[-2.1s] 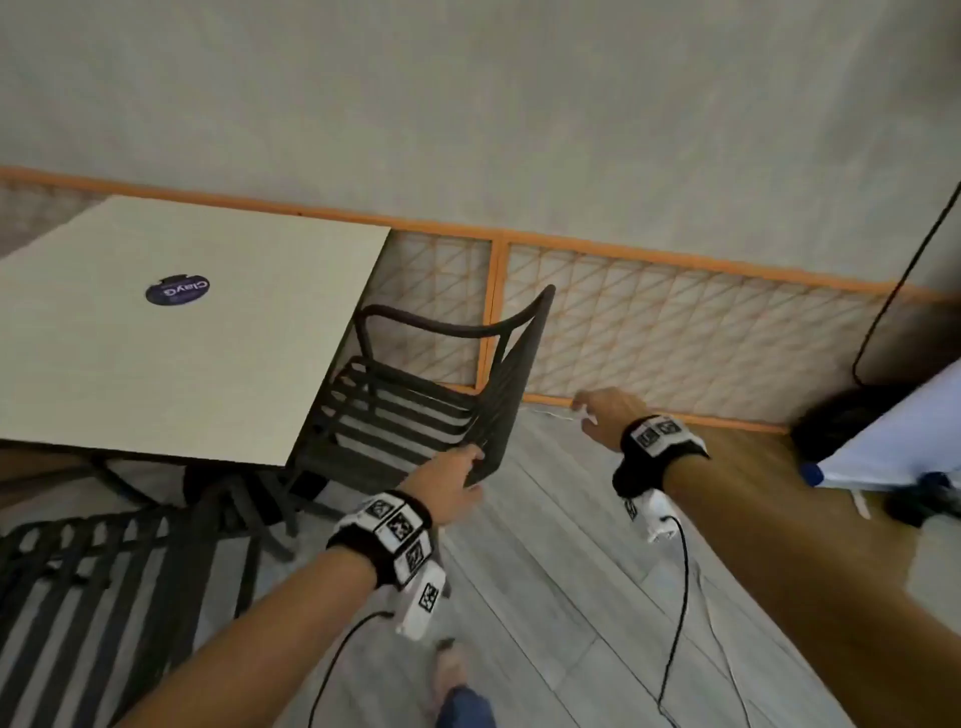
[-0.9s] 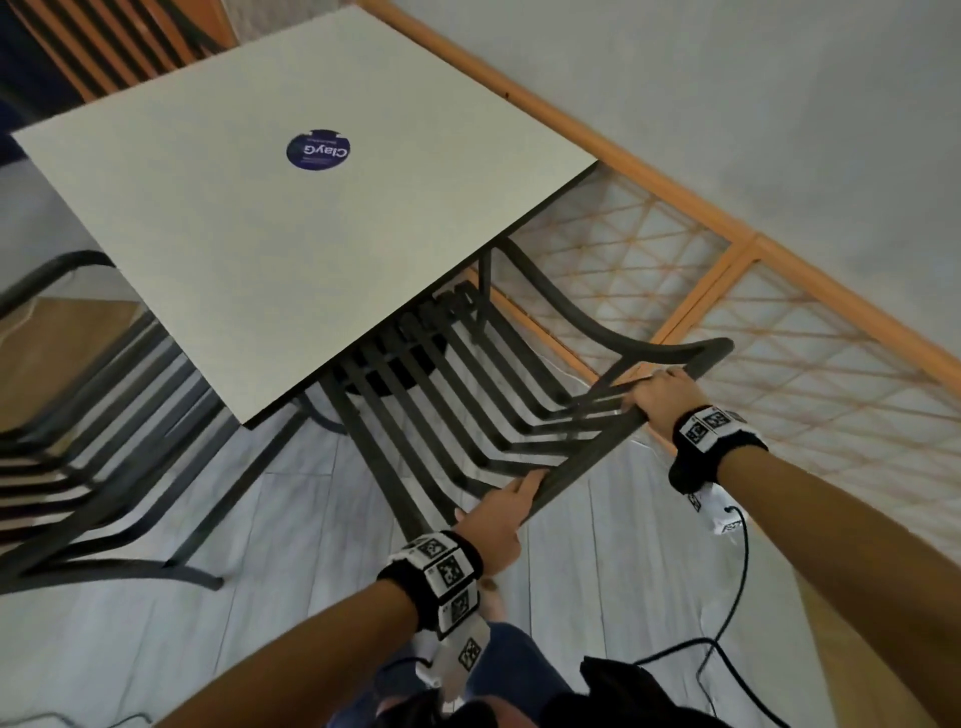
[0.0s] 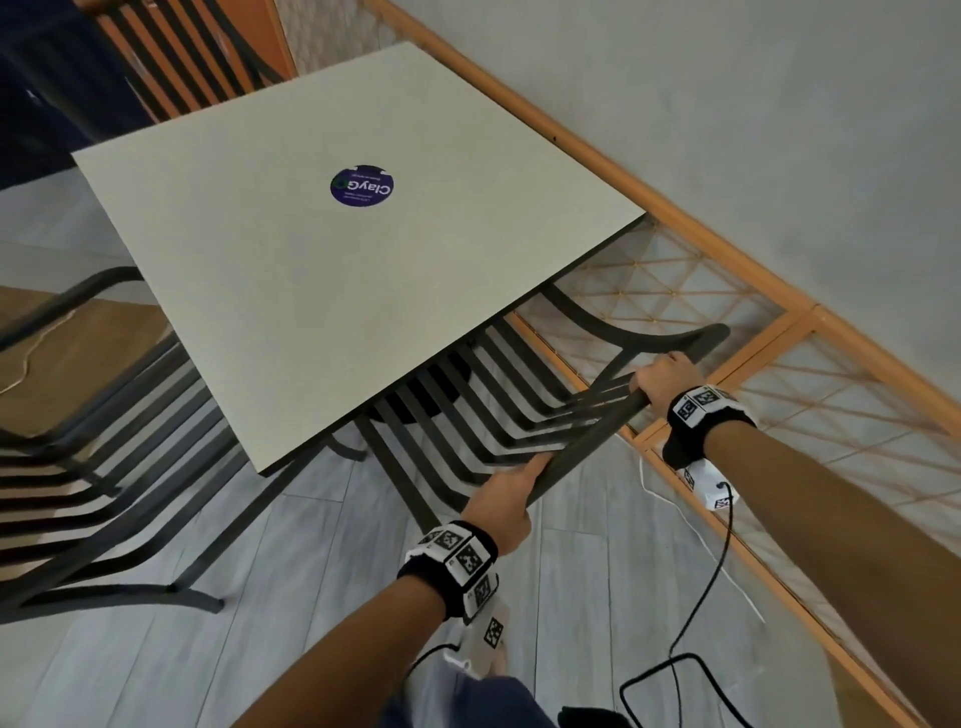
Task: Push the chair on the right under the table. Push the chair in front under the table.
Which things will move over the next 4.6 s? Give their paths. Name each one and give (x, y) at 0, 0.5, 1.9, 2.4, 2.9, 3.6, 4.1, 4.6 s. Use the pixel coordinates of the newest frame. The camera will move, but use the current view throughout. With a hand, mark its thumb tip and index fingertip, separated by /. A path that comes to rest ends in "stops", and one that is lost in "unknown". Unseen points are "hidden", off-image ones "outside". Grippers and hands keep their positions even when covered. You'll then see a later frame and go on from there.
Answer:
dark slatted metal armchair: (529, 417) (470, 451) stops
dark slatted metal armchair: (102, 468) (102, 468) outside outside outside (79, 403) (70, 402) (97, 352)
left hand: (522, 505)/(553, 450) (305, 631)/(340, 578) outside outside outside outside outside unknown
right hand: (642, 393)/(644, 401) (526, 475)/(498, 455) outside outside outside outside outside unknown

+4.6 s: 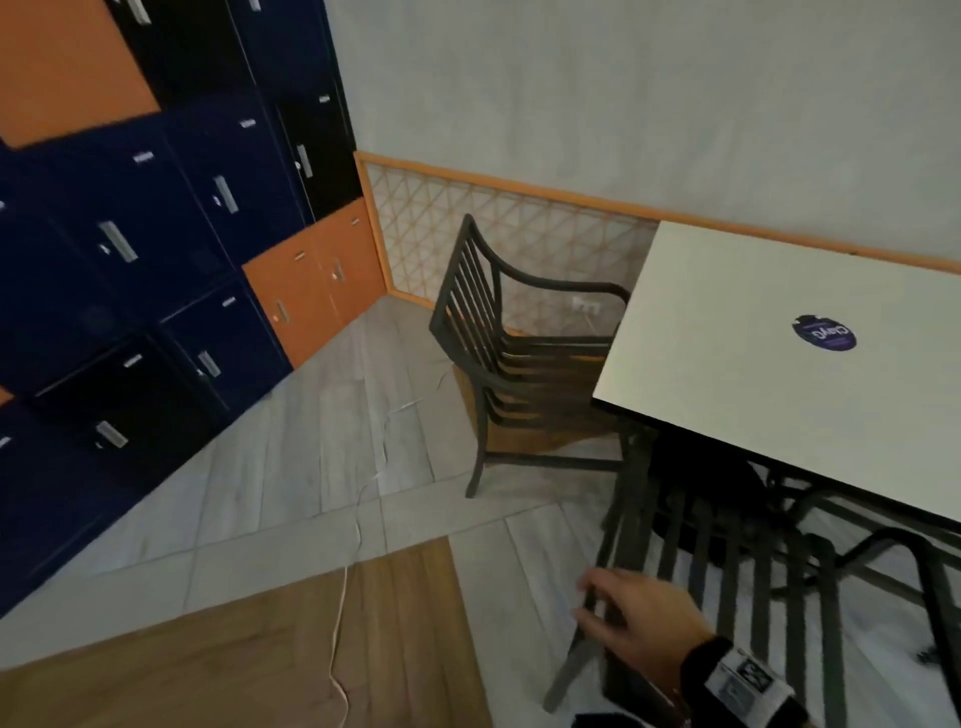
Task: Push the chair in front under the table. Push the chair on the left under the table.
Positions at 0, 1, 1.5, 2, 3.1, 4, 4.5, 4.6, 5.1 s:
dark slatted metal armchair: (518, 353) (503, 310) (494, 287) (498, 272) (561, 273) (558, 291) stops

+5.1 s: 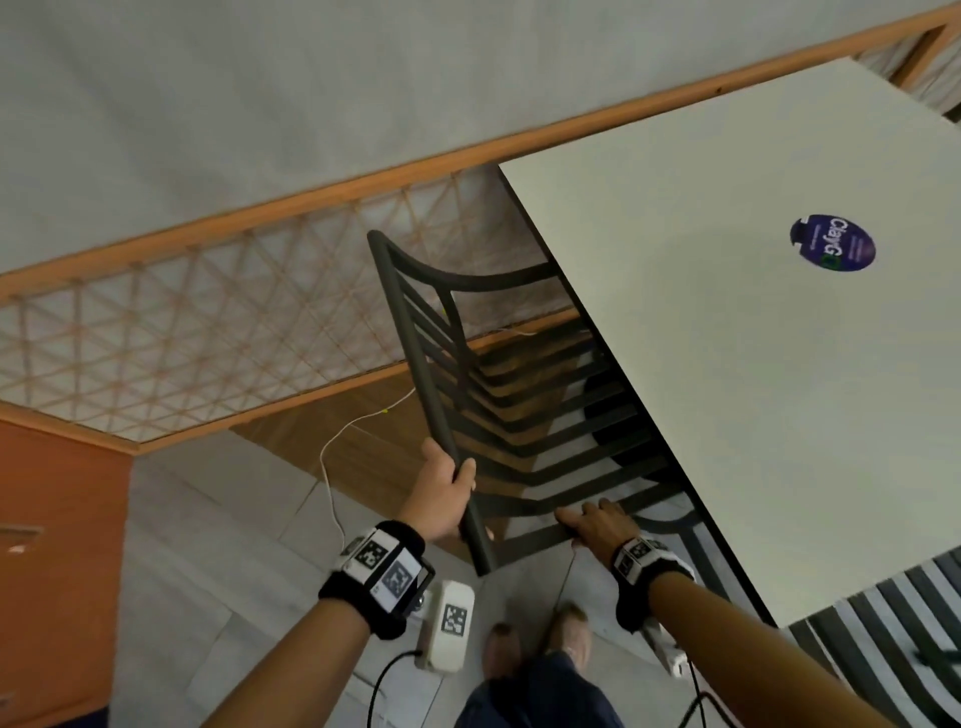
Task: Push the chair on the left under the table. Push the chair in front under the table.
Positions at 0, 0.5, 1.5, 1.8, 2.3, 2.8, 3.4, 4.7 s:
dark slatted metal armchair: (893, 638) (893, 638) (893, 638) (893, 638) outside outside outside outside
left hand: (475, 463)/(461, 449) (462, 445)/(442, 428) (591, 690)/(570, 640) outside outside outside/(879, 710) outside/(863, 715) outside
right hand: (575, 530)/(556, 505) (558, 525)/(543, 500) (763, 652)/(739, 641) outside outside outside outside outside

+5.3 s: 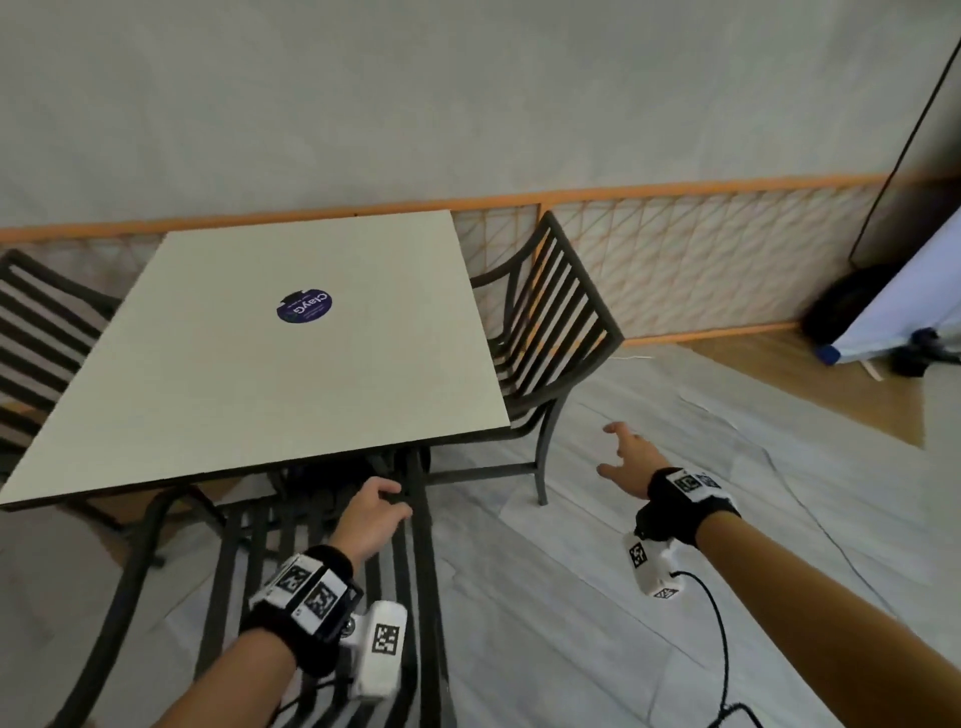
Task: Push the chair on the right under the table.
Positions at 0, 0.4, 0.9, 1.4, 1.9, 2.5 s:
dark slatted metal armchair: (529, 348) (529, 348) (536, 318) (523, 330) stops
left hand: (408, 507)/(401, 489) (529, 429)/(521, 414) (574, 345)/(564, 338) (584, 380)/(570, 354) (583, 370)/(574, 364) (587, 373)/(579, 368)
right hand: (597, 464)/(608, 429) (611, 393)/(614, 363) (605, 307)/(604, 288) (593, 310)/(599, 276) stops

